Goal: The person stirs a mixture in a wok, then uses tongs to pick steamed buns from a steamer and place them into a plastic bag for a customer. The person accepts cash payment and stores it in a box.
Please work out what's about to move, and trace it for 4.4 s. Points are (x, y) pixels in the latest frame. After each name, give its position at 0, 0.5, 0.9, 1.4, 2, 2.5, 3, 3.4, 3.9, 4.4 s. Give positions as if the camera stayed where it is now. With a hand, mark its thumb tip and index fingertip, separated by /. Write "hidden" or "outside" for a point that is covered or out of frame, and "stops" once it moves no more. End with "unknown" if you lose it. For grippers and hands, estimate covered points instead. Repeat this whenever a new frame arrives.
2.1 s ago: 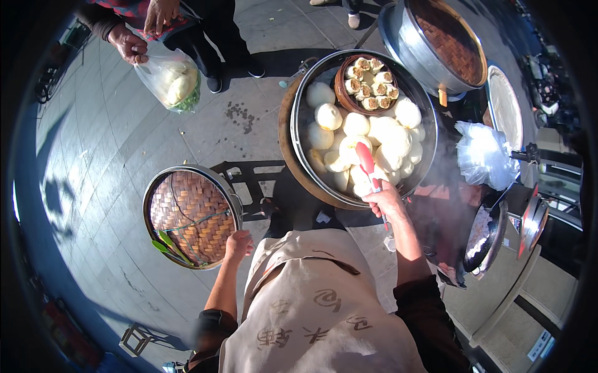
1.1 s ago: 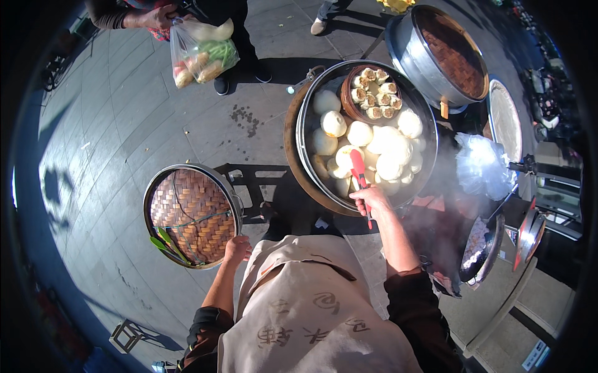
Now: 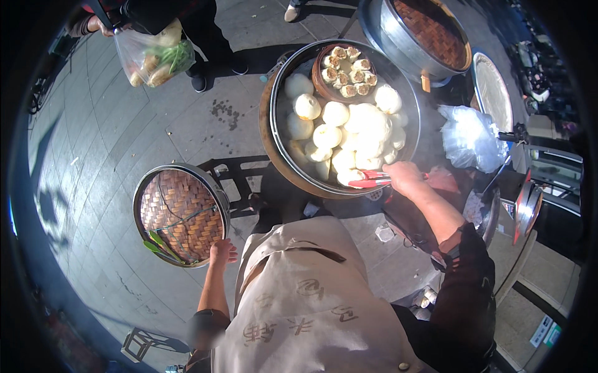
red tongs: (381, 179) (355, 183) (350, 177) (337, 168) (343, 181) (350, 175) (353, 171) (354, 169) (331, 172) (317, 155)
white steamed bun: (349, 177) (335, 156) (342, 144) (340, 137) (341, 139) (341, 139) (341, 139) (344, 138) (321, 135) (306, 126)
left hand: (229, 243)/(230, 238) (234, 230)/(235, 226) (229, 228)/(230, 225) (228, 230)/(229, 225) (230, 231)/(231, 227) (230, 231)/(231, 227) (230, 231)/(232, 227) (227, 232)/(229, 228) (225, 228)/(227, 225) (233, 231)/(234, 227)
right hand: (394, 177)/(391, 173) (348, 202)/(349, 200) (341, 185)/(340, 188) (330, 158)/(322, 166) (335, 184)/(334, 195) (339, 191)/(356, 185) (347, 189)/(369, 176) (347, 188)/(363, 177) (324, 193)/(335, 183) (317, 175)/(332, 162)

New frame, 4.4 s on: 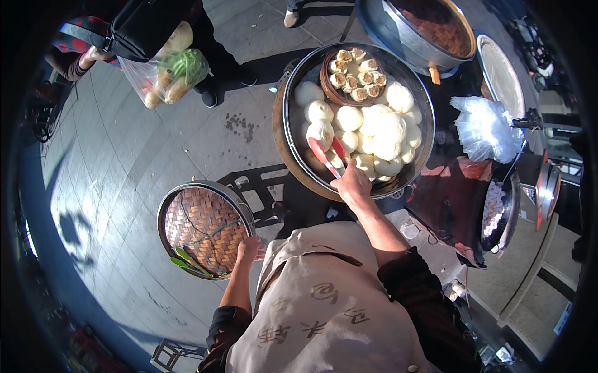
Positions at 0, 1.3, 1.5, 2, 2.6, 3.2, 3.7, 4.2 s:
red tongs: (335, 162) (358, 144) (352, 156) (342, 156) (359, 160) (387, 180) (343, 154) (347, 158)
white steamed bun: hidden hidden hidden (323, 163) (332, 168) (314, 149) stops
left hand: (258, 242)/(259, 238) (260, 250)/(260, 246) (260, 248)/(261, 245) (259, 247)/(259, 243) (260, 254)/(260, 250) (260, 248)/(260, 244) (260, 246)/(260, 241) (261, 253)/(262, 252)
right hand: (337, 182)/(351, 168) (369, 142)/(368, 144) (373, 157)/(372, 156) (359, 154)/(357, 153) (386, 166)/(376, 157) (383, 201)/(389, 199) (362, 163)/(362, 151) (367, 159)/(366, 157)

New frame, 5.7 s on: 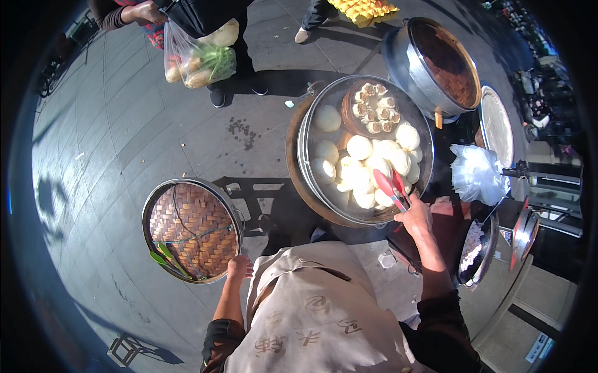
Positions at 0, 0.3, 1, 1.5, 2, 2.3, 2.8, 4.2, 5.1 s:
red tongs: (397, 194) (381, 173) (340, 176) (355, 180) (346, 133) (348, 133) (356, 134) (396, 225) (282, 170)
blue banknote: hidden hidden hidden hidden outside outside outside (234, 44) (257, 221)
white steamed bun: (322, 170) (322, 170) (322, 171) (330, 169) (325, 125) (327, 130) (331, 126) stops
left hand: (248, 259)/(248, 255) (246, 250)/(248, 250) (247, 258)/(248, 255) (247, 260)/(247, 255) (247, 256)/(248, 252) (249, 263)/(249, 259) (251, 261)/(252, 256) (241, 48)/(247, 50) (221, 215)/(226, 213)
right hand: (397, 217)/(407, 200) (396, 183)/(400, 175) (355, 171)/(355, 170) (369, 194)/(369, 183) (360, 131)/(362, 133) (357, 130)/(358, 129) (374, 134)/(373, 133) (377, 252)/(387, 246) (286, 203)/(289, 194)

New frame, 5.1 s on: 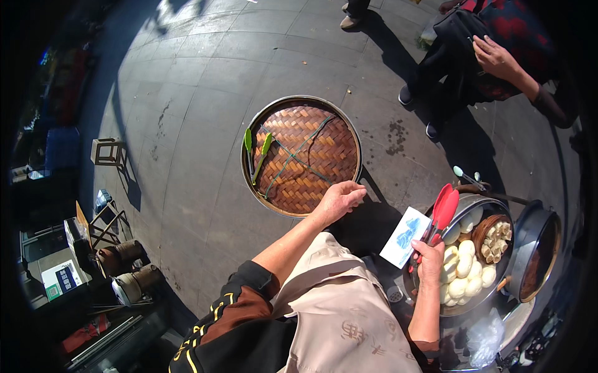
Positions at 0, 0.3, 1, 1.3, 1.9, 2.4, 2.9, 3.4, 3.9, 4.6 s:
red tongs: (436, 222) (446, 267) (440, 307) (455, 326) (445, 350) (427, 354) (434, 350) (454, 345) (463, 300) (469, 303)
woven bamboo steamer lid: (303, 157) (303, 157) (316, 158) (437, 217) (472, 279) (459, 268) (458, 266) (466, 267) stops
green tongs: (256, 159) (256, 159) (257, 138) (393, 177) (489, 251) (478, 231) (472, 224) (469, 241) stops
blue banknote: (406, 238) (418, 275) (417, 309) (459, 352) (449, 366) (432, 372) (438, 371) outside (466, 331) (443, 308)
left hand: (363, 192)/(362, 194) (292, 152)/(288, 149) (290, 135)/(291, 138) (421, 187)/(429, 179) (484, 260)/(488, 257) (479, 246)/(479, 242) (476, 245)/(476, 239) (478, 264)/(481, 250) (443, 287)/(441, 287) (417, 287)/(411, 289)
right hand: (415, 242)/(422, 238) (424, 281)/(429, 278) (410, 313)/(418, 305) (422, 330)/(441, 300) (420, 347)/(430, 337) (404, 350)/(418, 341) (410, 349)/(424, 337) (432, 343)/(445, 331) (446, 293)/(455, 297) (432, 296)/(435, 289)

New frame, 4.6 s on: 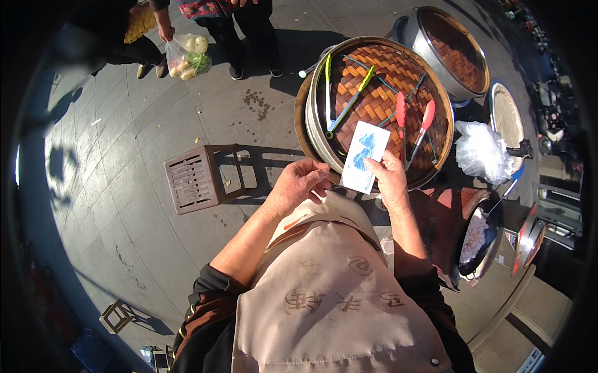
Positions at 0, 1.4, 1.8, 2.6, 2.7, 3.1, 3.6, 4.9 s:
blue banknote: (364, 158) (392, 176) (387, 177) (373, 203) (372, 211) (357, 210) (351, 213) (359, 217)
bundle of cash in clear plastic: hidden hidden hidden (333, 235) (328, 233) (326, 226) (311, 238) (320, 232)
left hand: (326, 169)/(327, 176) (332, 216)/(331, 209) (346, 223)/(342, 218) (322, 246)/(335, 223) (316, 247)/(329, 225) (326, 238)/(329, 222) (309, 227)/(313, 221) (298, 252)/(309, 218)
right hand: (365, 161)/(362, 154) (392, 181)/(390, 175) (388, 182)/(384, 172) (379, 198)/(371, 195) (374, 203)/(366, 203) (345, 190)/(356, 201) (336, 208)/(324, 203) (348, 211)/(341, 209)

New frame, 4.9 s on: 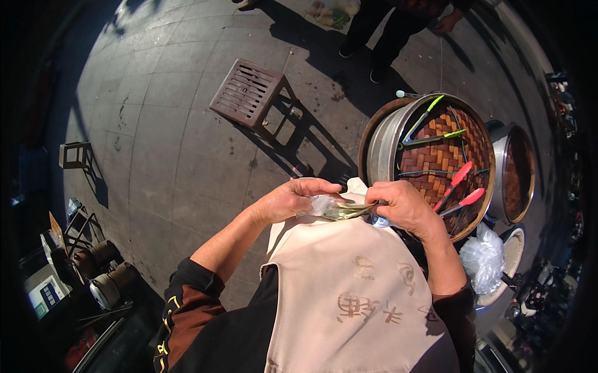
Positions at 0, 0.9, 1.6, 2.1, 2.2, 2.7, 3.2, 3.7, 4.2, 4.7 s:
blue banknote: (381, 221) hidden hidden hidden hidden (406, 265) (406, 247) (405, 228) (403, 209) (311, 205)
bundle of cash in clear plastic: (340, 209) (336, 204) (327, 181) (325, 192) (325, 192) hidden hidden hidden hidden hidden
left hand: (305, 212)/(340, 192) (343, 222)/(350, 195) (333, 189)/(339, 184) (328, 179)/(335, 177) (331, 185)/(338, 181) (321, 214)/(326, 204) (319, 240)/(334, 226) (367, 252)/(383, 246) (365, 244)/(371, 238) (309, 209)/(316, 212)
right hand: (377, 210)/(373, 204) (352, 200)/(345, 196) (333, 218)/(336, 212) (343, 198)/(345, 193) (338, 199)/(339, 194) (386, 247)/(390, 232) (383, 228)/(386, 230) (393, 223)/(396, 227) (419, 185)/(412, 187) (318, 186)/(319, 182)

